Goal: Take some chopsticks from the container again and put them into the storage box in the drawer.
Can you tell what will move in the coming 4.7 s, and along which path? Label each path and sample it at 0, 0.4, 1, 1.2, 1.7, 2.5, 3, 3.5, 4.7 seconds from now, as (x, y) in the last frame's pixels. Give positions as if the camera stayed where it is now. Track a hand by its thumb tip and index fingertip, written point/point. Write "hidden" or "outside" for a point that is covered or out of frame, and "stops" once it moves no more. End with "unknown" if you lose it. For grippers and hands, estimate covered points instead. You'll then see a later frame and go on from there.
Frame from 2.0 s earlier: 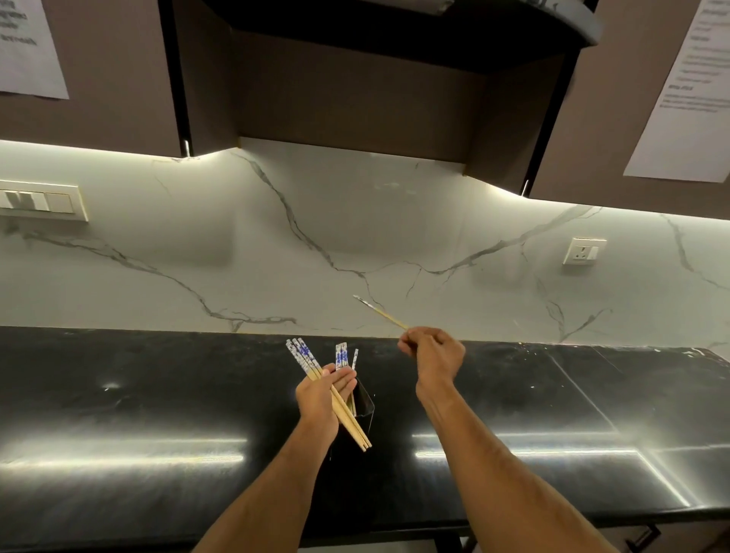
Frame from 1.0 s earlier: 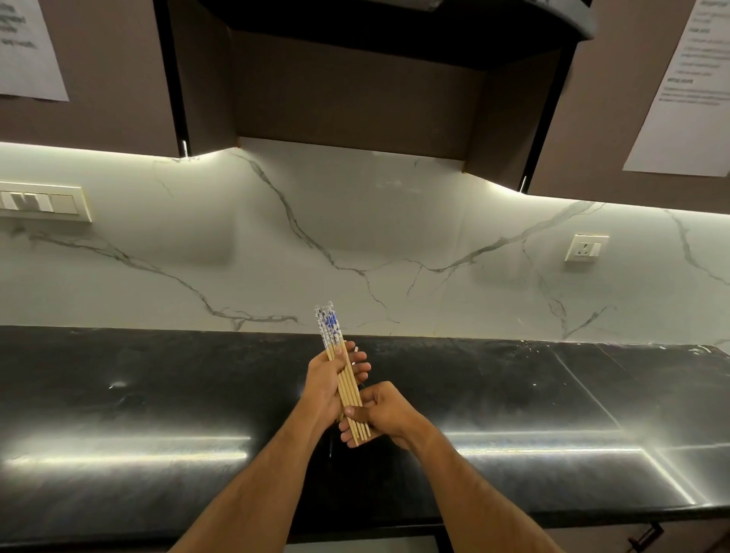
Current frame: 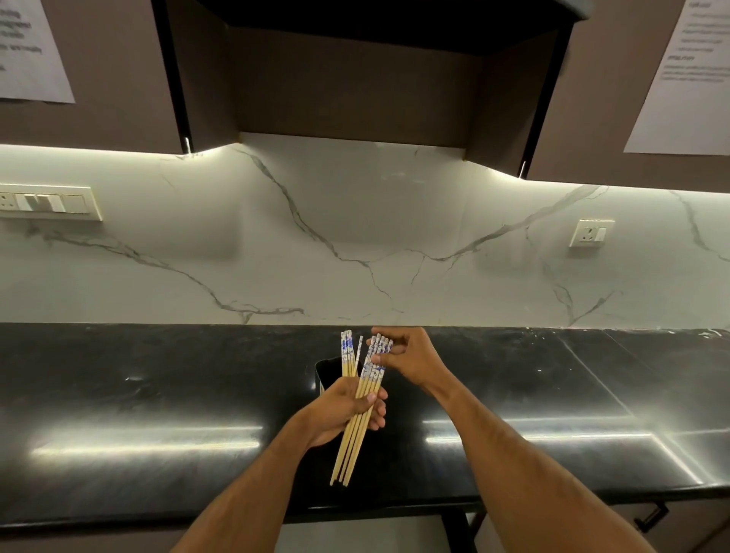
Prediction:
first bunch of blue-patterned wooden chopsticks: (362, 410) (363, 413) (369, 406) (373, 409) (385, 409) (353, 497) outside outside outside
left hand: (376, 395)/(385, 398) (377, 399)/(389, 402) (374, 408)/(380, 408) (378, 412)/(383, 413) (389, 414)/(392, 413) (354, 509)/(363, 489) outside outside outside
right hand: (375, 360)/(375, 333) (374, 360)/(374, 335) (395, 362)/(399, 341) (397, 362)/(402, 342) (411, 363)/(418, 345) (392, 498)/(388, 490) outside outside outside

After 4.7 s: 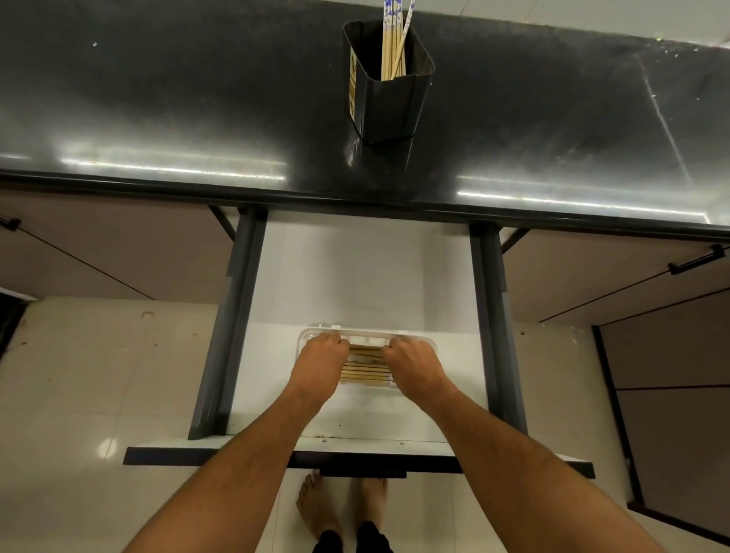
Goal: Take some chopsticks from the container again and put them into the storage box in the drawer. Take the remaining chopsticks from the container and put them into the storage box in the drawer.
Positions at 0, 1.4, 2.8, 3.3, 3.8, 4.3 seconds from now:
left hand: (336, 366)/(345, 345) (331, 358)/(338, 348) (294, 342)/(303, 358) (315, 277)/(309, 281) (372, 69)/(350, 26) outside
right hand: (398, 368)/(395, 361) (401, 362)/(396, 359) (446, 334)/(430, 358) (423, 294)/(433, 298) (435, 94)/(468, 52) outside

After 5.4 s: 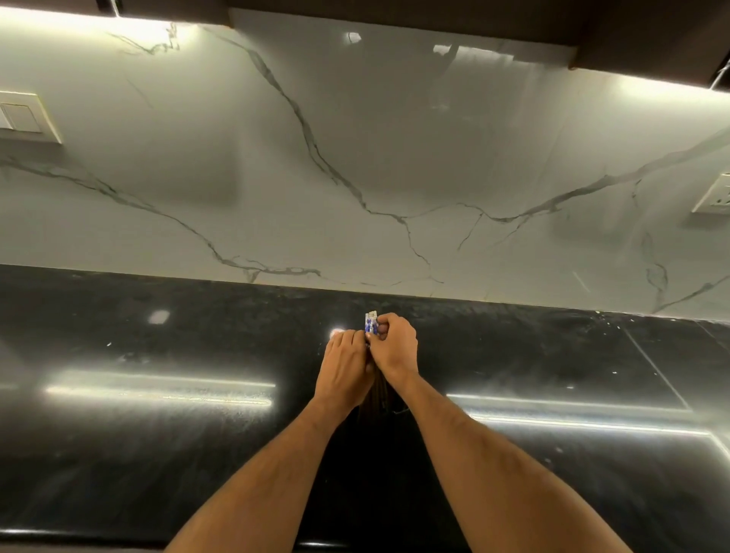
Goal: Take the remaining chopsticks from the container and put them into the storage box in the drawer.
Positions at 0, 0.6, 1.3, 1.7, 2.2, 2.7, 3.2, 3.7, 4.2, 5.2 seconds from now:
second bunch of blue-patterned wooden chopsticks: (374, 357) (372, 360) (373, 367) (372, 368) (381, 346) (406, 355) (408, 387) (411, 415) (414, 426) (419, 416)
left hand: (372, 348)/(372, 350) (365, 349)/(368, 346) (369, 363)/(364, 352) (368, 363)/(366, 350) (385, 331)/(390, 328) (411, 339)/(422, 339) (418, 367)/(430, 366) (424, 390)/(439, 390) (430, 406)/(443, 401) (427, 425)/(435, 421)
right hand: (369, 335)/(376, 324) (366, 335)/(371, 331) (369, 341)/(378, 337) (365, 344)/(376, 337) (389, 302)/(396, 296) (410, 299)/(420, 255) (417, 324)/(434, 276) (423, 347)/(439, 298) (426, 353)/(440, 304) (446, 349)/(468, 301)

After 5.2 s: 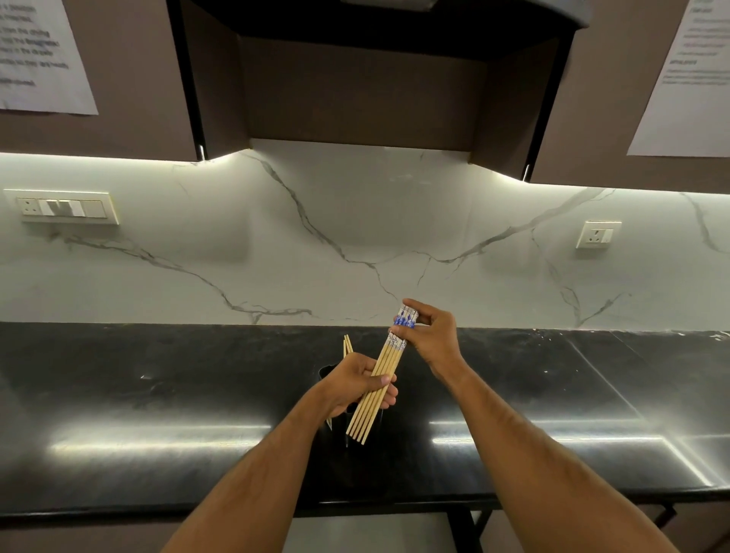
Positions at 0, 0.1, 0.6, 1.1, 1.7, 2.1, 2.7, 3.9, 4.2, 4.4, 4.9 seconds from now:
second bunch of blue-patterned wooden chopsticks: (382, 375) (382, 376) (370, 388) (363, 441) outside outside outside outside stops
left hand: (387, 379)/(393, 379) (386, 379)/(390, 379) (368, 396)/(374, 389) (362, 451)/(366, 446) outside outside outside outside outside outside outside
right hand: (395, 331)/(407, 303) (395, 333)/(412, 301) (400, 387)/(396, 385) (399, 447)/(396, 449) outside outside outside outside outside outside outside

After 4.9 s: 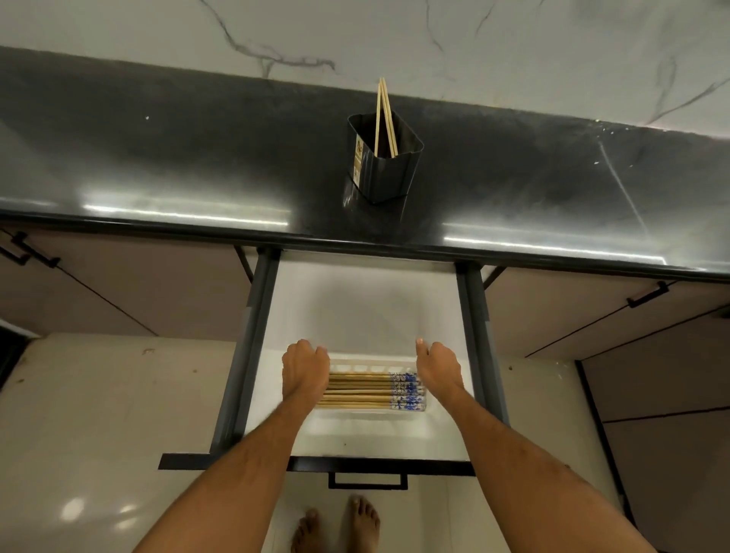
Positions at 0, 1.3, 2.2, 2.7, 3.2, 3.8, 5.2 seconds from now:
third, small bunch of wooden chopsticks: (386, 130) (386, 130) (387, 125) (394, 59) (420, 12) (436, 14) (432, 13)
left hand: (316, 348)/(316, 353) (388, 85)/(371, 56) (376, 101)/(369, 96) (388, 56)/(393, 61) (424, 12)/(437, 23) (446, 4)/(456, 19) (405, 24)/(407, 3)
right hand: (421, 339)/(421, 362) (417, 81)/(438, 59) (374, 96)/(377, 92) (395, 17)/(398, 5) outside outside (468, 46)/(462, 49)

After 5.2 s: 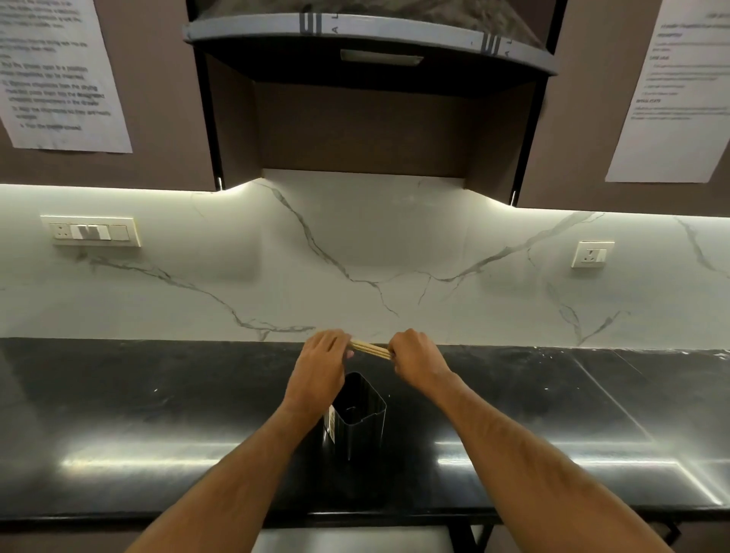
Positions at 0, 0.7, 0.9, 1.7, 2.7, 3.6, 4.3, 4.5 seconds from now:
third, small bunch of wooden chopsticks: (366, 348) (365, 385) (363, 401) outside outside stops
left hand: (349, 354)/(349, 342) (353, 395)/(357, 393) (352, 412)/(356, 408) outside outside outside outside outside
right hand: (397, 356)/(393, 357) (398, 391)/(393, 384) (396, 408)/(394, 403) outside outside outside outside outside

